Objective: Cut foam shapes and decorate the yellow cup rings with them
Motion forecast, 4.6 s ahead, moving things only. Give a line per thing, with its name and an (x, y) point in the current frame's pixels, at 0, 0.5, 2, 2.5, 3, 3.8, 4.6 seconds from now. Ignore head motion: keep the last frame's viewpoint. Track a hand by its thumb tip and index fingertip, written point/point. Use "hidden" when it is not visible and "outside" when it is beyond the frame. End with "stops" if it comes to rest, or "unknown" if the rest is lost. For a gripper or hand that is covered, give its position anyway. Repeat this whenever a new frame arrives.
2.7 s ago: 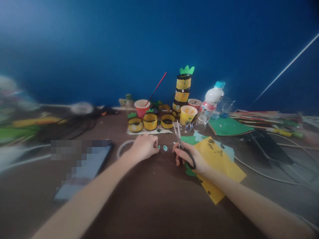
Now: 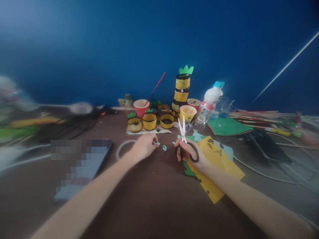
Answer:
black-handled scissors: (184, 139) (183, 139) (183, 139) (183, 140) (183, 139) (198, 132) (199, 136)
yellow foam sheet: (215, 166) (215, 166) (215, 166) (215, 166) (215, 166) (217, 169) (207, 163)
green foam sheet with cut edges: (199, 156) (199, 156) (199, 156) (199, 156) (199, 156) (199, 156) (220, 158)
left hand: (159, 145)/(157, 144) (155, 142)/(156, 143) (154, 140)/(157, 141) (159, 145)/(158, 143) (154, 139)/(157, 141) (186, 153)/(186, 145) (180, 142)/(182, 144)
right hand: (180, 141)/(177, 147) (180, 141)/(177, 147) (180, 142)/(177, 147) (179, 142)/(177, 147) (179, 142)/(177, 148) (199, 130)/(190, 135) (194, 138)/(188, 143)

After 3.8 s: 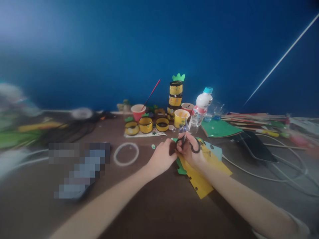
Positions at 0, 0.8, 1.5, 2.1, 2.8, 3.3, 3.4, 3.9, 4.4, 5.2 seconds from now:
black-handled scissors: (187, 135) (186, 138) (188, 149) (190, 153) (185, 153) (170, 156) (163, 160) (166, 153) stops
yellow foam sheet: (204, 168) (195, 162) (183, 164) (189, 170) (199, 161) stops
green foam sheet with cut edges: (191, 157) (206, 157) (207, 164) (207, 164) (199, 153) (197, 151) stops
small yellow foam piece: hidden hidden hidden hidden (159, 148) (153, 152) (152, 152) (154, 142) (160, 146) (160, 146)
left hand: (177, 154)/(177, 147) (172, 144)/(174, 146) (164, 142)/(163, 144) (171, 146)/(169, 149) (160, 148)/(159, 149) (154, 154)/(151, 152) (153, 154)/(150, 153) (153, 142)/(153, 146) (159, 146)/(158, 151) (160, 149)/(159, 153)
right hand: (188, 133)/(181, 138) (182, 140)/(177, 144) (196, 159)/(197, 160) (199, 160)/(198, 163) (184, 164)/(189, 155) (163, 162)/(169, 164) (157, 166)/(165, 169) (160, 159)/(164, 162) (159, 162)/(161, 165) (160, 162)/(162, 164)

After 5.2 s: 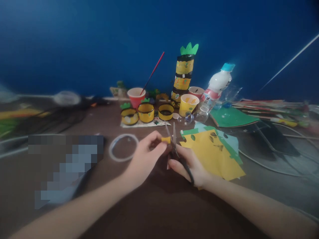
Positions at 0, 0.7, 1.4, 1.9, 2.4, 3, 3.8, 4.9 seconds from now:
left hand: (167, 143)/(166, 149) (168, 144)/(167, 151) (171, 145)/(171, 153) (172, 145)/(171, 152) (169, 143)/(170, 150) (167, 140)/(170, 147) (164, 138)/(164, 143) (166, 140)/(166, 147)

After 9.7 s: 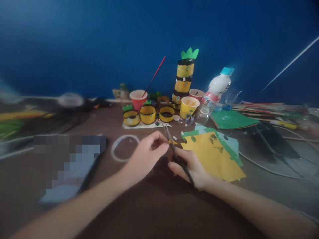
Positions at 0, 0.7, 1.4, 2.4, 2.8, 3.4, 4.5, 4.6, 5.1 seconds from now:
small yellow foam piece: (171, 143) (171, 142) (170, 142) (169, 142) (169, 142) (168, 147) (161, 163) stops

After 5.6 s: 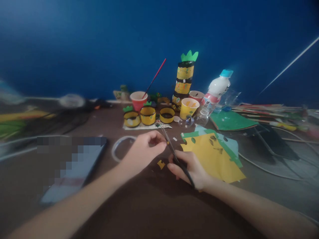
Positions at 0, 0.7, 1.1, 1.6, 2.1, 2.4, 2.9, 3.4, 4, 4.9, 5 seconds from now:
black-handled scissors: (174, 155) (175, 155) (175, 155) (174, 155) (175, 155) (175, 155) (174, 155) (174, 155) (183, 145) (186, 141) (186, 141)
tiny yellow foam cutout: (168, 143) (167, 143) (168, 143) (168, 143) (168, 143) (167, 143) (167, 143) (166, 142) (156, 140) hidden hidden
left hand: (164, 143)/(165, 145) (165, 144)/(166, 145) (165, 143)/(165, 146) (165, 144)/(166, 147) (165, 144)/(165, 147) (165, 144)/(165, 146) (165, 143)/(165, 146) (164, 142)/(164, 145) (157, 140)/(155, 143) (165, 144)/(165, 145) (165, 144)/(166, 146)
right hand: (168, 165)/(174, 169) (168, 166)/(174, 169) (168, 167)/(174, 169) (168, 166)/(174, 169) (168, 166)/(174, 169) (167, 166)/(174, 168) (168, 166)/(175, 169) (167, 165)/(174, 169) (177, 147)/(177, 155) (182, 142)/(179, 151) (181, 142)/(179, 151)

